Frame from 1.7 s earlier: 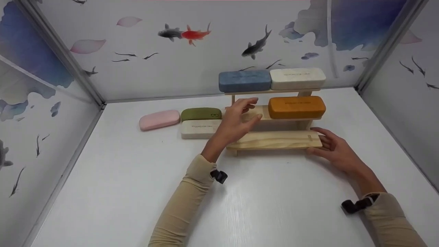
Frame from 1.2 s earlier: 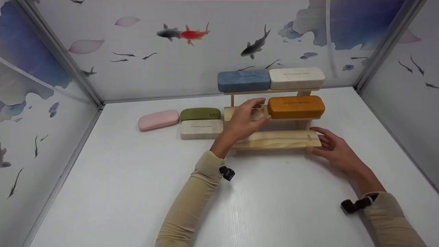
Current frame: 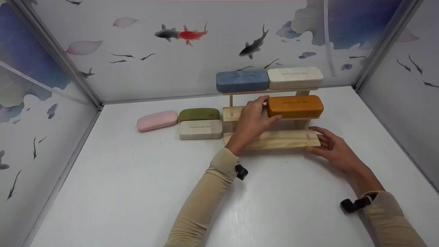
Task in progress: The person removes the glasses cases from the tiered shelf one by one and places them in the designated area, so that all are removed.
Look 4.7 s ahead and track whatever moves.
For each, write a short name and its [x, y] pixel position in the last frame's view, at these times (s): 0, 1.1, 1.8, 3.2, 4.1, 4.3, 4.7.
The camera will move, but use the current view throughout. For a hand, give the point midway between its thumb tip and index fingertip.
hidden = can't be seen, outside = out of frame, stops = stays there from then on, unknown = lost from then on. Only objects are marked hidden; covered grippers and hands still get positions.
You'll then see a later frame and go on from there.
orange glasses case: [295, 106] [294, 107] [288, 108] [262, 106] [236, 105] [227, 106] [208, 106]
left hand: [278, 107] [281, 110] [275, 110] [246, 109] [219, 108] [211, 108] [193, 109]

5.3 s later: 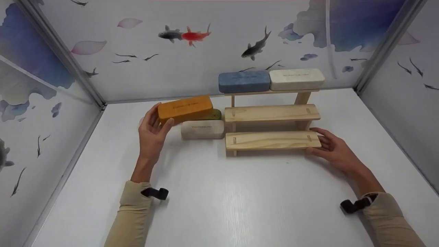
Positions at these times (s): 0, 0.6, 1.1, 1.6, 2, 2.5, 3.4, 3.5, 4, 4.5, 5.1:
orange glasses case: [185, 109] [173, 110] [167, 112] [160, 119] [153, 123] [156, 128] [157, 133] stops
left hand: [170, 113] [158, 114] [152, 116] [146, 121] [139, 124] [143, 126] [146, 134] [147, 134] [150, 132] [150, 128] [164, 112]

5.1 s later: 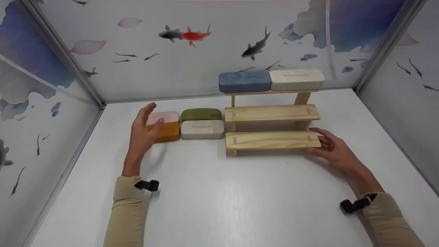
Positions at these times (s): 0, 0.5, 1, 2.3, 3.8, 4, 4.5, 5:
left hand: [164, 112] [185, 107] [203, 101] [225, 90] [227, 83] [227, 84] [227, 85] [225, 87]

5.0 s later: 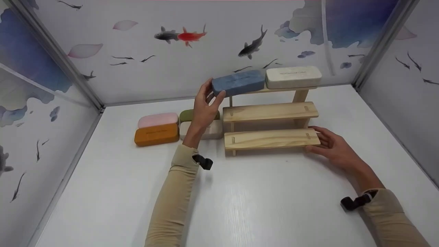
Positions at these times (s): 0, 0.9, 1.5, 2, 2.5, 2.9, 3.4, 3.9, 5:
blue glasses case: [238, 83] [232, 89] [219, 99] [206, 112] [195, 119] [192, 129] [197, 138] [198, 141] [197, 143]
left hand: [222, 87] [216, 93] [202, 103] [190, 114] [180, 121] [178, 129] [185, 134] [188, 138] [187, 144]

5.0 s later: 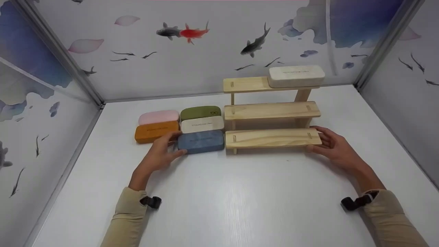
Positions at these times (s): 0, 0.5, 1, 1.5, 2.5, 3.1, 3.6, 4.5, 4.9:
left hand: [188, 142] [197, 130] [218, 111] [231, 96] [251, 84] [263, 82] [269, 78] [278, 76] [279, 76]

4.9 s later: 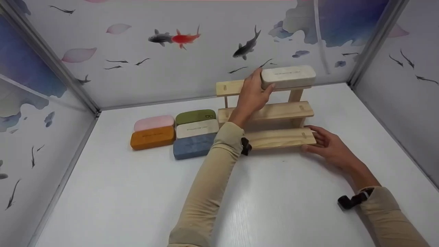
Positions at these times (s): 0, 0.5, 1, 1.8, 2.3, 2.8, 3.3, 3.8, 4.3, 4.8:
off-white glasses case: [288, 77] [288, 78] [284, 79] [263, 82] [252, 90] [238, 99] [209, 112] [197, 118] [187, 128] [177, 135]
left hand: [270, 77] [271, 80] [270, 83] [248, 85] [235, 95] [220, 103] [194, 115] [181, 121] [171, 130] [161, 135]

